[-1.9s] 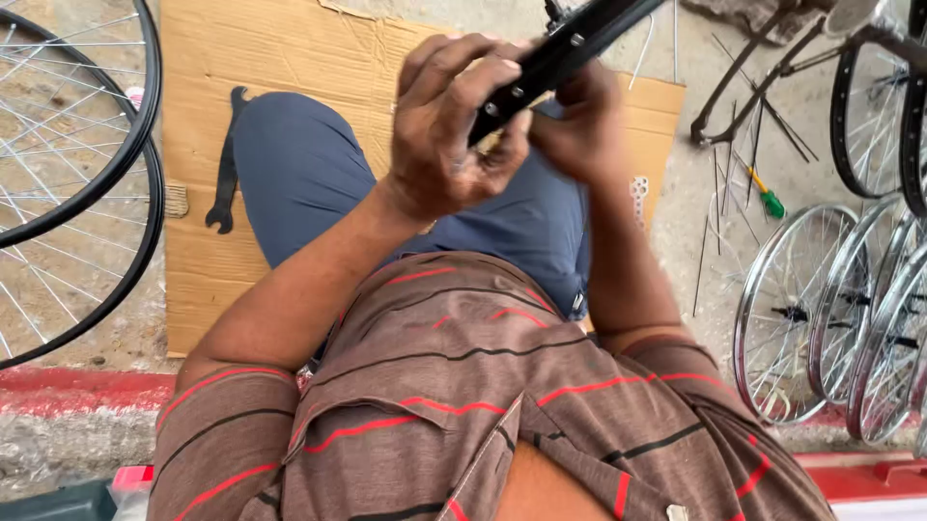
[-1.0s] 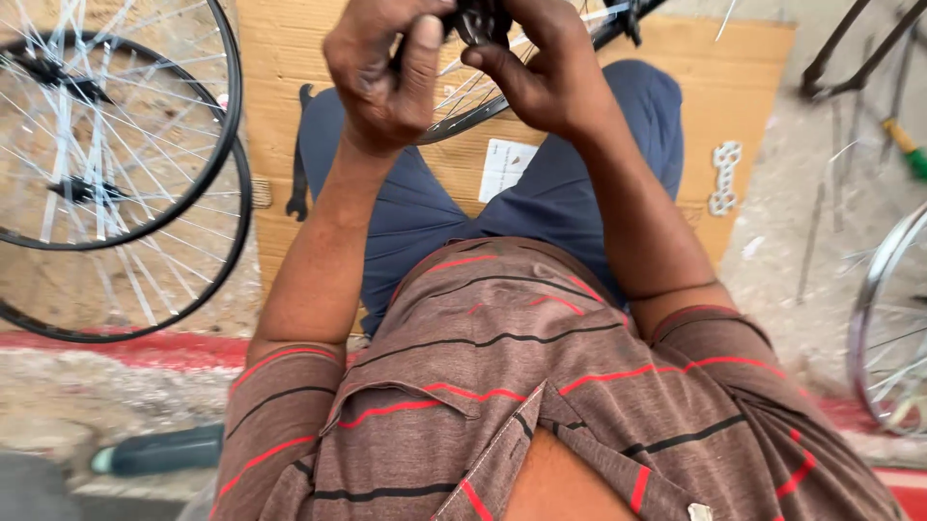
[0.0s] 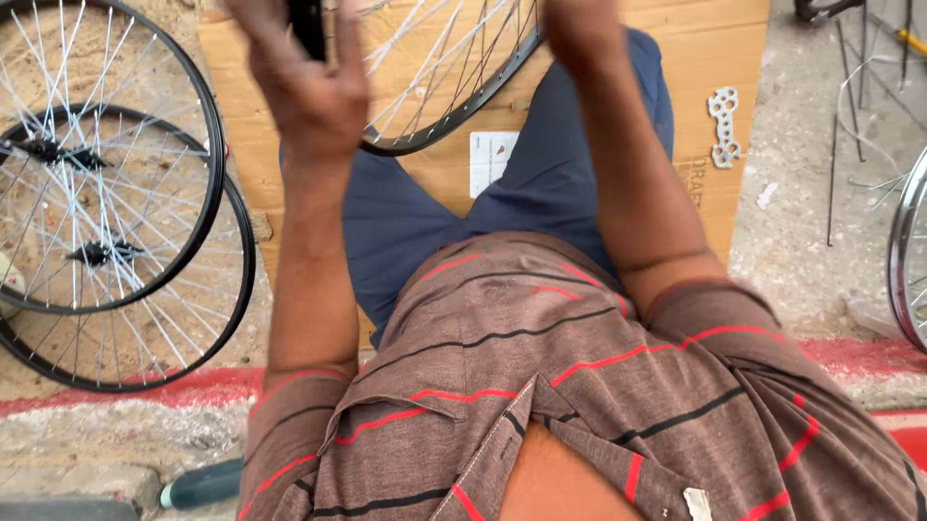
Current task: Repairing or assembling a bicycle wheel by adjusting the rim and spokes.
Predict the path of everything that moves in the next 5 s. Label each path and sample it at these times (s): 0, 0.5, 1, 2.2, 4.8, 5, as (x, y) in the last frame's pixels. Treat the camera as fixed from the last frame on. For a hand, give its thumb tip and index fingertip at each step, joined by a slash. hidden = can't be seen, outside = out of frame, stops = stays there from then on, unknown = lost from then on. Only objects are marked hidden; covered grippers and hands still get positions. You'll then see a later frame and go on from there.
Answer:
black-rimmed spoked bicycle wheel: (427, 43) (416, 7) outside outside outside outside
left hand: (343, 1)/outside outside/(236, 8) (175, 27)/(186, 8) outside outside outside
right hand: (562, 3)/(560, 14) outside unknown

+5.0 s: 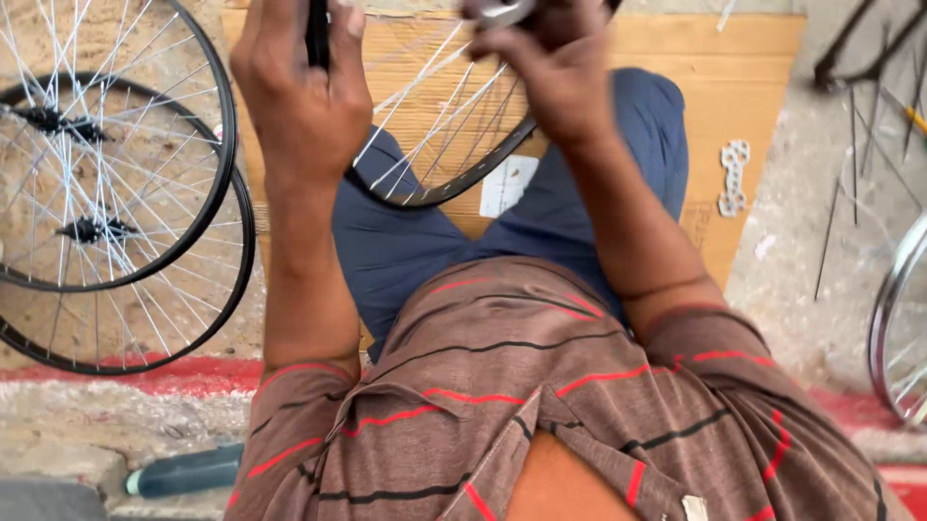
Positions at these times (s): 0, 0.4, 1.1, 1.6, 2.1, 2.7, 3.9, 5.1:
black-rimmed spoked bicycle wheel: (442, 65) (488, 95) (499, 83) (524, 85) (524, 74) (562, 30) (549, 95) (555, 35)
round metal spoke wrench: (500, 9) (468, 34) hidden hidden hidden hidden hidden hidden
left hand: (345, 6)/outside (423, 71)/(398, 18) (466, 126)/(447, 71) (522, 152)/(448, 81) (510, 167)/(494, 118) (510, 146)/(500, 97) (543, 165)/(476, 90) (521, 76)/(516, 8)
right hand: (490, 35)/outside (451, 78)/outside (492, 51)/(448, 16) (513, 108)/(509, 58) (563, 43)/(571, 13) (567, 76)/(537, 54) (547, 147)/(545, 75) outside

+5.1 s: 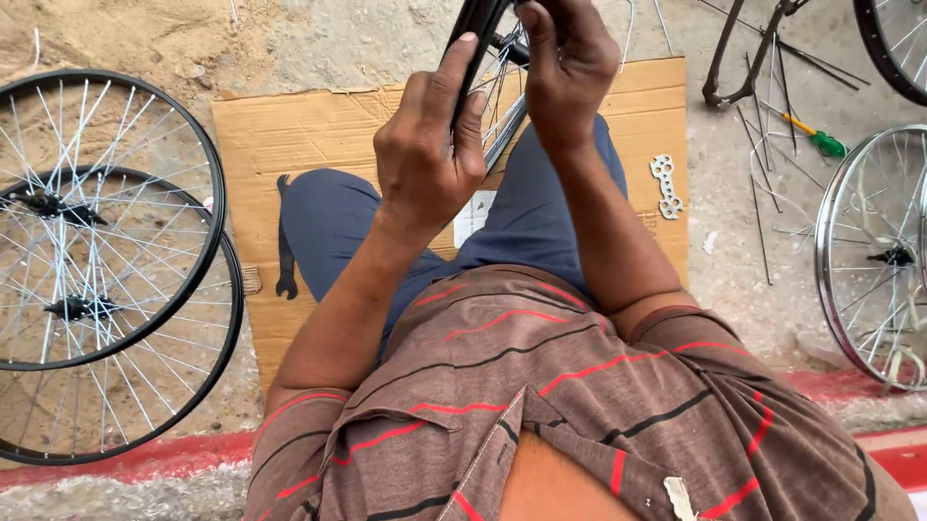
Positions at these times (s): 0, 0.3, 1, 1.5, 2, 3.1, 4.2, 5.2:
black-rimmed spoked bicycle wheel: (500, 58) (503, 62) (493, 61) (502, 61) (504, 26) (537, 7) (548, 14) outside
round metal spoke wrench: hidden (508, 27) (507, 56) hidden hidden hidden hidden (508, 43)
left hand: (477, 95)/(466, 38) (472, 95)/(461, 42) (470, 103)/(452, 51) (476, 111)/(458, 60) (469, 107)/(450, 52) (490, 117)/(474, 56) (492, 108)/(488, 23) (482, 88)/(466, 23)
right hand: (531, 5)/outside (523, 7)/outside (509, 59)/(516, 48) (479, 65)/(469, 38) (489, 52)/(452, 39) (464, 91)/(464, 39) (530, 29)/(501, 9) (478, 37)/outside

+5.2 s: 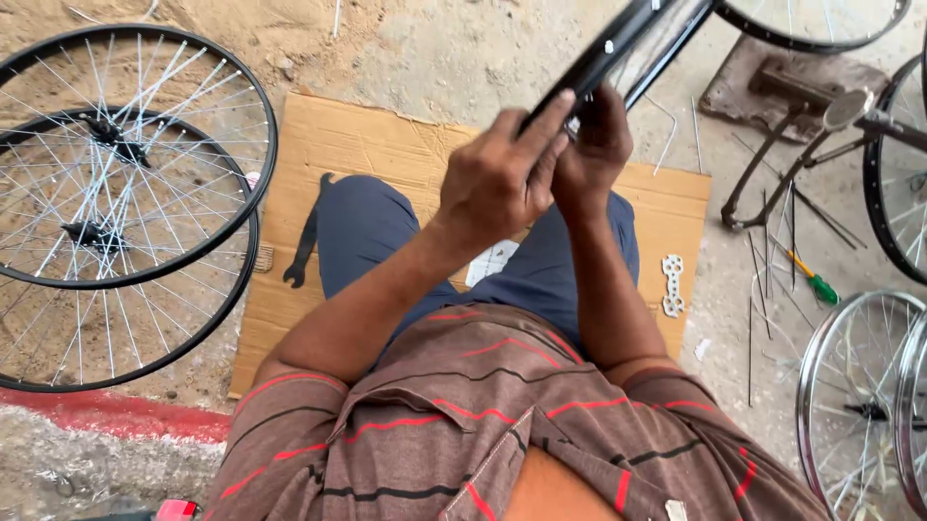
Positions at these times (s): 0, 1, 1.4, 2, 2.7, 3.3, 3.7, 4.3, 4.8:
black-rimmed spoked bicycle wheel: (616, 80) (622, 73) (627, 79) (618, 65) (603, 66) (592, 87) (605, 71) (623, 74) (617, 75)
round metal spoke wrench: (574, 126) (579, 123) (591, 125) (639, 74) (568, 102) hidden hidden (581, 127) (571, 116)
left hand: (559, 142)/(565, 92) (557, 154)/(564, 105) (568, 159)/(574, 108) (555, 141)/(572, 68) (554, 136)/(556, 85) (549, 133)/(552, 82) (559, 132)/(566, 78) (540, 151)/(549, 99) (538, 148)/(547, 99)
right hand: (552, 116)/(574, 79) (555, 108)/(565, 85) (571, 119)/(590, 100) (610, 102)/(632, 59) (546, 91)/(547, 68) (557, 109)/(561, 93) (549, 111)/(556, 69) (593, 129)/(605, 106) (550, 111)/(561, 75)

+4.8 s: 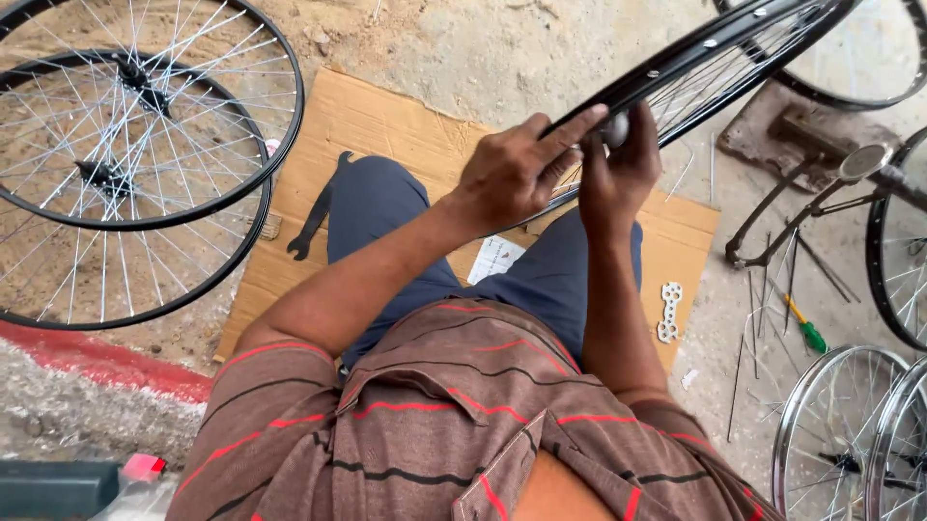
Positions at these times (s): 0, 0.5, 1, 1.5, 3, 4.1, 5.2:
black-rimmed spoked bicycle wheel: (674, 94) (675, 96) (678, 103) (674, 97) (679, 99) (644, 118) (636, 117)
round metal spoke wrench: (614, 130) (614, 124) (616, 129) (608, 126) (629, 124) (604, 101) (592, 111)
left hand: (581, 155)/(601, 107) (586, 152)/(604, 103) (585, 153)/(606, 108) (583, 152)/(603, 103) (595, 156)/(612, 106) (590, 143)/(607, 87) (587, 138)/(604, 86)
right hand: (594, 122)/(611, 88) (591, 118)/(606, 108) (612, 138)/(621, 120) (635, 121)/(616, 111) (602, 119)/(620, 97) (607, 116)/(602, 93) (589, 111)/(596, 85)

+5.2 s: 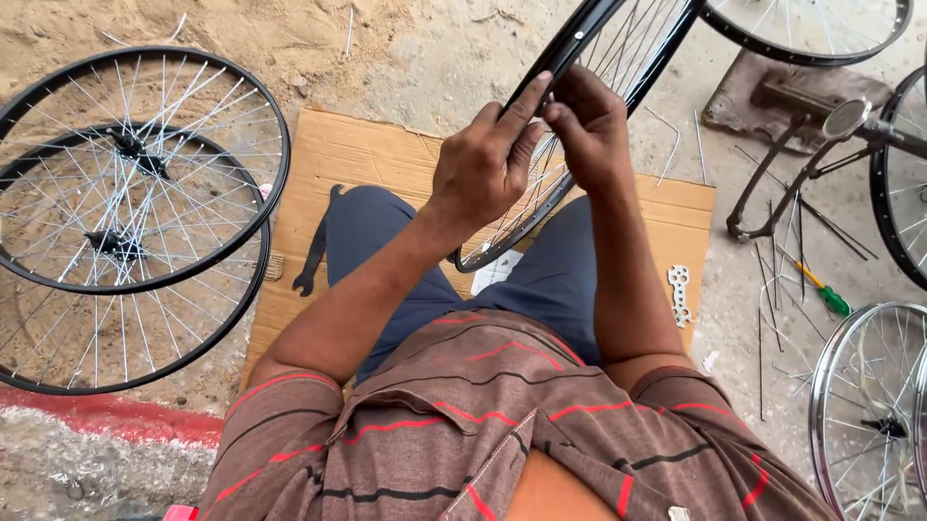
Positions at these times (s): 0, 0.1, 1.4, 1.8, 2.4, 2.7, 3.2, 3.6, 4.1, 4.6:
black-rimmed spoked bicycle wheel: (587, 101) (594, 94) (619, 98) (629, 99) (608, 101) (625, 94) (628, 81) (622, 98) (631, 96) (625, 91)
round metal spoke wrench: (549, 101) hidden hidden (629, 88) (563, 107) (575, 118) (584, 119) (579, 139) (647, 128) hidden
left hand: (543, 130)/(548, 76) (551, 134)/(555, 79) (569, 151)/(579, 97) (535, 159)/(564, 106) (542, 138)/(552, 84) (552, 148)/(565, 95) (558, 151)/(571, 100) (561, 150)/(574, 98) (542, 161)/(564, 111) (551, 146)/(557, 107)
right hand: (545, 102)/(548, 75) (527, 95)/(529, 78) (563, 119)/(571, 90) (620, 104)/(622, 97) (573, 109)/(568, 82) (536, 110)/(549, 92) (567, 112)/(591, 109) (560, 138)/(583, 93) (613, 146)/(650, 110) (565, 120)/(552, 88)

